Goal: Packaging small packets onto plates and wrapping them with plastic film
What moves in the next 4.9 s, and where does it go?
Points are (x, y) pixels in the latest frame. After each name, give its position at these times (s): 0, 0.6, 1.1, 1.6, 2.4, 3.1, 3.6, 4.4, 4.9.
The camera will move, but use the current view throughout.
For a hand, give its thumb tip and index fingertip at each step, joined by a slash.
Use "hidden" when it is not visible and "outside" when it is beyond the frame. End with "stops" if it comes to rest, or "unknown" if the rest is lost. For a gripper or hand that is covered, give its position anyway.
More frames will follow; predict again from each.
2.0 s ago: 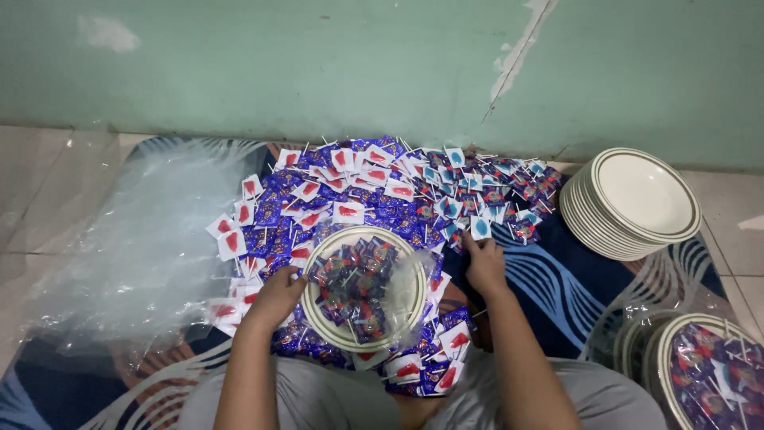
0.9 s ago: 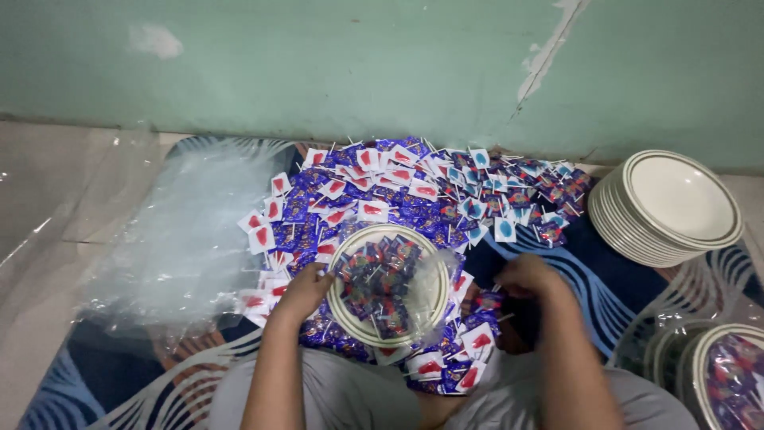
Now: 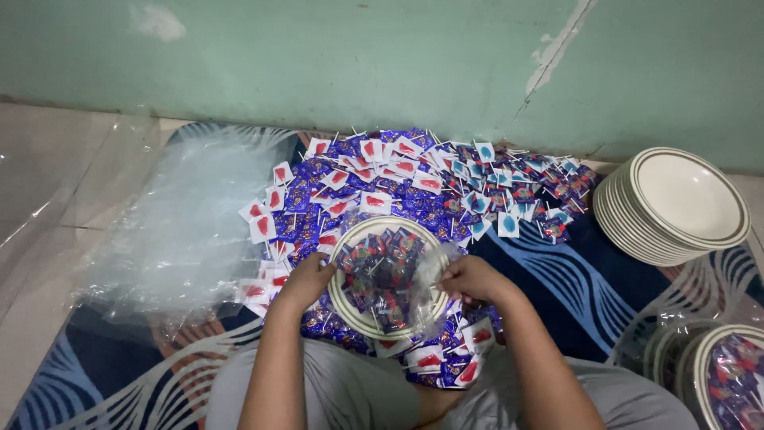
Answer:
blue lollipop in white and purple wrapper: (509, 225) (509, 225) (508, 229) (502, 259) (421, 278) (415, 276) hidden hidden hidden
purple-wrapped lollipop: hidden hidden hidden hidden hidden hidden (507, 221) (508, 235) (428, 268)
right hand: (443, 290)/(441, 288) (448, 268)/(446, 265) (491, 257)/(500, 228) (496, 248)/(497, 247) (431, 270)/(427, 270) (419, 262)/(419, 264) (496, 260)/(499, 225) (530, 244)/(527, 240) (448, 272)/(442, 268)

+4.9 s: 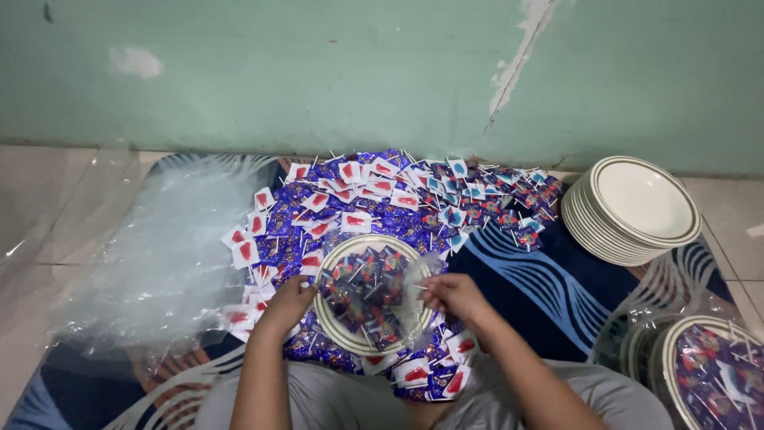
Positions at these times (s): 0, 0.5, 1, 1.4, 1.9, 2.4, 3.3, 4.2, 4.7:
purple-wrapped lollipop: (526, 239) (526, 239) (526, 239) (523, 239) (507, 247) (467, 264) (398, 302) hidden hidden
right hand: (429, 288)/(423, 283) (419, 297)/(419, 296) (414, 296)/(411, 293) (522, 256)/(527, 237) (514, 260)/(509, 243) (503, 265)/(497, 251) (417, 312)/(412, 309) (452, 256)/(456, 256) (491, 265)/(486, 270)

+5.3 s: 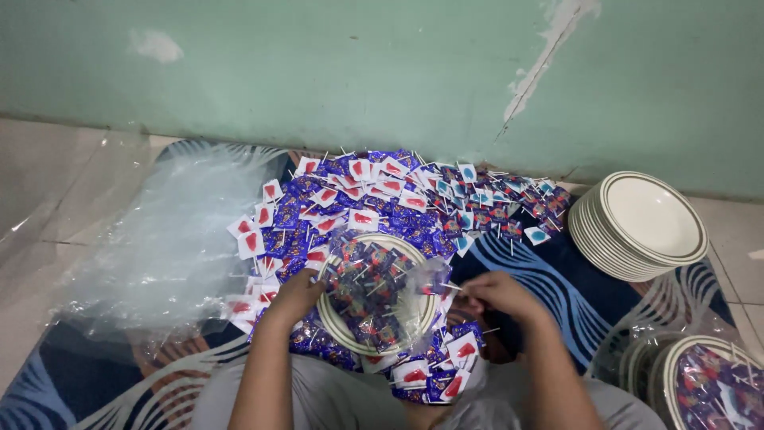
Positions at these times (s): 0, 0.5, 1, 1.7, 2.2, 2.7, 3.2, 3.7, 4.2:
purple-wrapped lollipop: (433, 284) (405, 290) hidden hidden hidden hidden hidden hidden hidden
blue lollipop in white and purple wrapper: (463, 244) (463, 244) (464, 246) (488, 275) (415, 295) (407, 297) hidden hidden hidden
blue lollipop in white and purple wrapper: hidden hidden hidden hidden hidden hidden (460, 260) (471, 279) (477, 280)
right hand: (463, 291)/(462, 304) (420, 295)/(416, 302) (460, 285)/(459, 240) (489, 272)/(480, 263) (422, 304)/(417, 300) (419, 307)/(417, 311) (457, 267)/(451, 255) (484, 273)/(478, 273) (482, 269)/(483, 266)

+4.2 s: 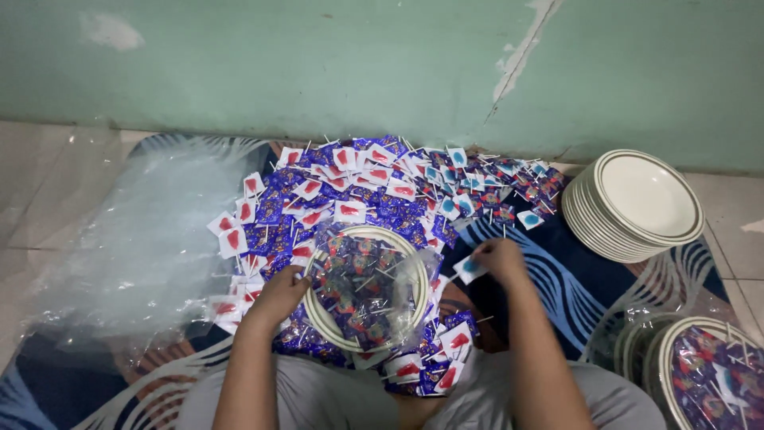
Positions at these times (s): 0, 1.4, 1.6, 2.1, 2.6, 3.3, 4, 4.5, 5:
blue lollipop in white and purple wrapper: (469, 269) (397, 295) hidden hidden hidden hidden hidden hidden hidden
purple-wrapped lollipop: hidden hidden hidden (475, 251) (477, 253) (435, 255) (477, 275) (407, 283) hidden
right hand: (474, 257)/(475, 254) (416, 292)/(409, 294) (461, 250)/(454, 245) (462, 261)/(471, 260) (444, 266)/(476, 246) (439, 251)/(445, 247) (475, 281)/(476, 283) (410, 291)/(408, 285) (458, 247)/(452, 245)

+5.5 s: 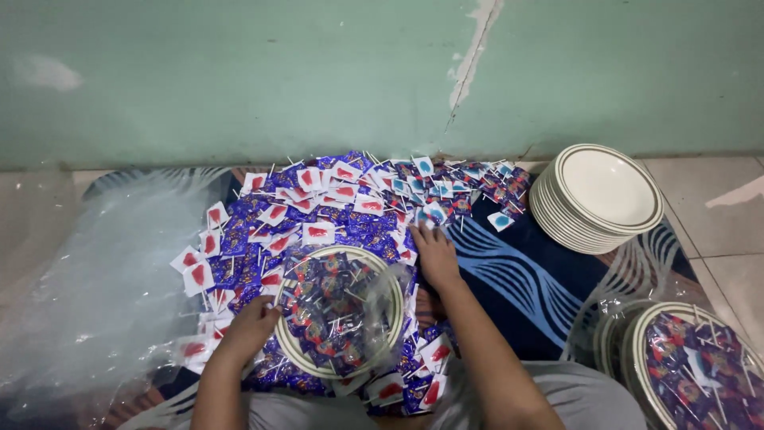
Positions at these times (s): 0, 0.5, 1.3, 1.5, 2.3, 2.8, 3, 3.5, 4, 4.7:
purple-wrapped lollipop: hidden hidden hidden hidden (412, 295) (406, 281) (408, 283) (377, 289) hidden hidden
blue lollipop in white and purple wrapper: (434, 213) (446, 227) (451, 236) (451, 236) (451, 236) (451, 236) (451, 236) (451, 236) (451, 236) (466, 236)
right hand: (425, 249)/(411, 224) (442, 253)/(443, 242) (489, 257)/(485, 237) (492, 289)/(486, 285) (416, 294)/(420, 284) (415, 289)/(426, 278) (419, 291)/(430, 282) (384, 287)/(387, 272) (417, 276)/(411, 266) (470, 238)/(476, 237)

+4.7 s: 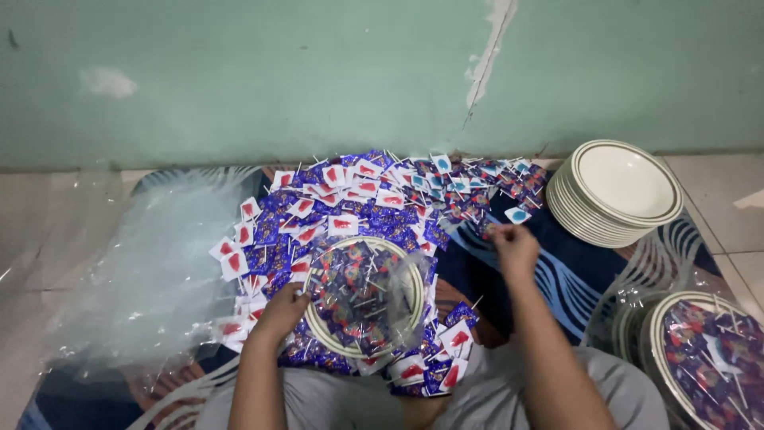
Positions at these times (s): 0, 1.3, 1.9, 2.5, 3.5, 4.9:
purple-wrapped lollipop: hidden hidden (462, 250) (462, 250) (463, 251) (449, 284)
right hand: (489, 232)/(495, 231) (472, 229)/(471, 221) (475, 247)/(466, 232) (445, 286)/(446, 279) (468, 268)/(465, 238) (464, 288)/(459, 274)

